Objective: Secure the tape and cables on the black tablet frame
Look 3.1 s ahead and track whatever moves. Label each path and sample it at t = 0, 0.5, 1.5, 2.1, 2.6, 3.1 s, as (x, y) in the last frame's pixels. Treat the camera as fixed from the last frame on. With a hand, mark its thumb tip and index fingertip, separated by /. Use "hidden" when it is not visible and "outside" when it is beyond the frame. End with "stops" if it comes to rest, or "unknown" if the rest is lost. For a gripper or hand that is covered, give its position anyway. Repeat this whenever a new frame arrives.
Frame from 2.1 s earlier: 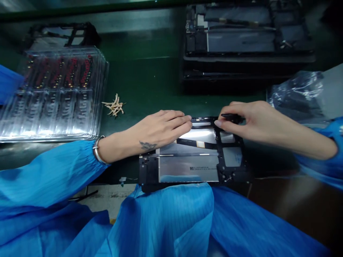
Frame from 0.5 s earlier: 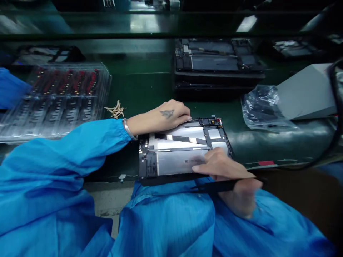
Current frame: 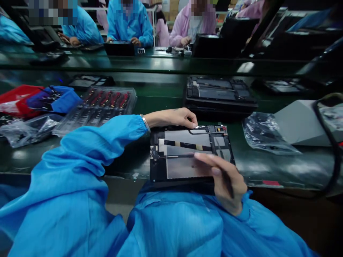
black tablet frame: (190, 153) (276, 107) (215, 130) (221, 126) (218, 127) (189, 148)
black tweezers: (226, 180) (296, 163) (257, 140) (264, 141) (259, 140) (224, 149)
left hand: (198, 130)/(195, 131) (205, 100)/(200, 106) (197, 106)/(181, 123) (190, 116)/(190, 122) (189, 114)/(188, 122) (184, 117)/(180, 111)
right hand: (211, 171)/(205, 152) (241, 143)/(250, 125) (235, 129)/(226, 122) (240, 129)/(238, 119) (239, 128)/(234, 124) (218, 162)/(204, 156)

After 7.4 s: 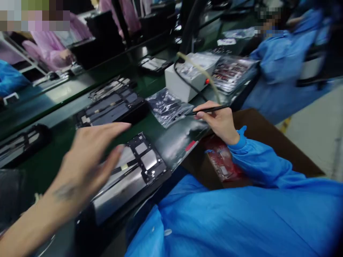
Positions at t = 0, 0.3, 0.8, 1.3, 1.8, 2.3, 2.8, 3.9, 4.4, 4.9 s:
black tweezers: (208, 110) (329, 147) (327, 104) (211, 124) (105, 143) (104, 146) (105, 146) hidden hidden hidden
right hand: (196, 113)/(194, 112) (286, 126)/(299, 121) (340, 103)/(329, 111) unknown

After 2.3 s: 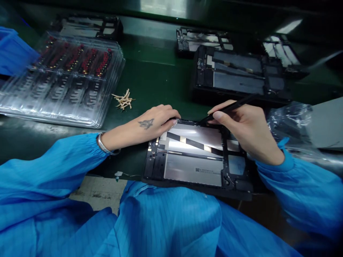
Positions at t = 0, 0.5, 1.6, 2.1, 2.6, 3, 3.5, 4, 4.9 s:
black tweezers: (228, 109) (229, 109) hidden hidden hidden (232, 107) (224, 121) (219, 112) (256, 102)
thin black flex cable: hidden hidden hidden hidden hidden (209, 128) (204, 127) (199, 128) (210, 113)
beige adhesive backing strip: hidden hidden hidden hidden hidden (210, 93) (213, 97) (129, 103) hidden
left hand: (176, 121)/(179, 121) (177, 122)/(179, 121) (131, 79)/(136, 80) (48, 47)/(54, 46) (109, 32)/(124, 48) (196, 154)/(199, 155) (196, 110)/(187, 113) (118, 96)/(123, 99) (217, 136)/(207, 109)

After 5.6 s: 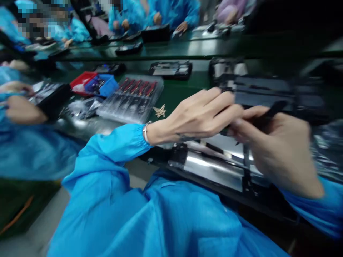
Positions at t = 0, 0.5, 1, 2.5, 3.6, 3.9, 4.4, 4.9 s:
black tweezers: hidden hidden (252, 125) (264, 143) (262, 142) (264, 140) (265, 142) (261, 143)
thin black flex cable: (232, 132) (216, 136) (203, 139) (227, 138) (228, 140) stops
left hand: (230, 107)/(220, 114) (144, 162)/(147, 160) (175, 157)/(175, 150) (206, 126)/(205, 128) (211, 140)/(212, 138) (211, 141)/(214, 137) (207, 136)/(220, 135) (209, 136)/(221, 135)

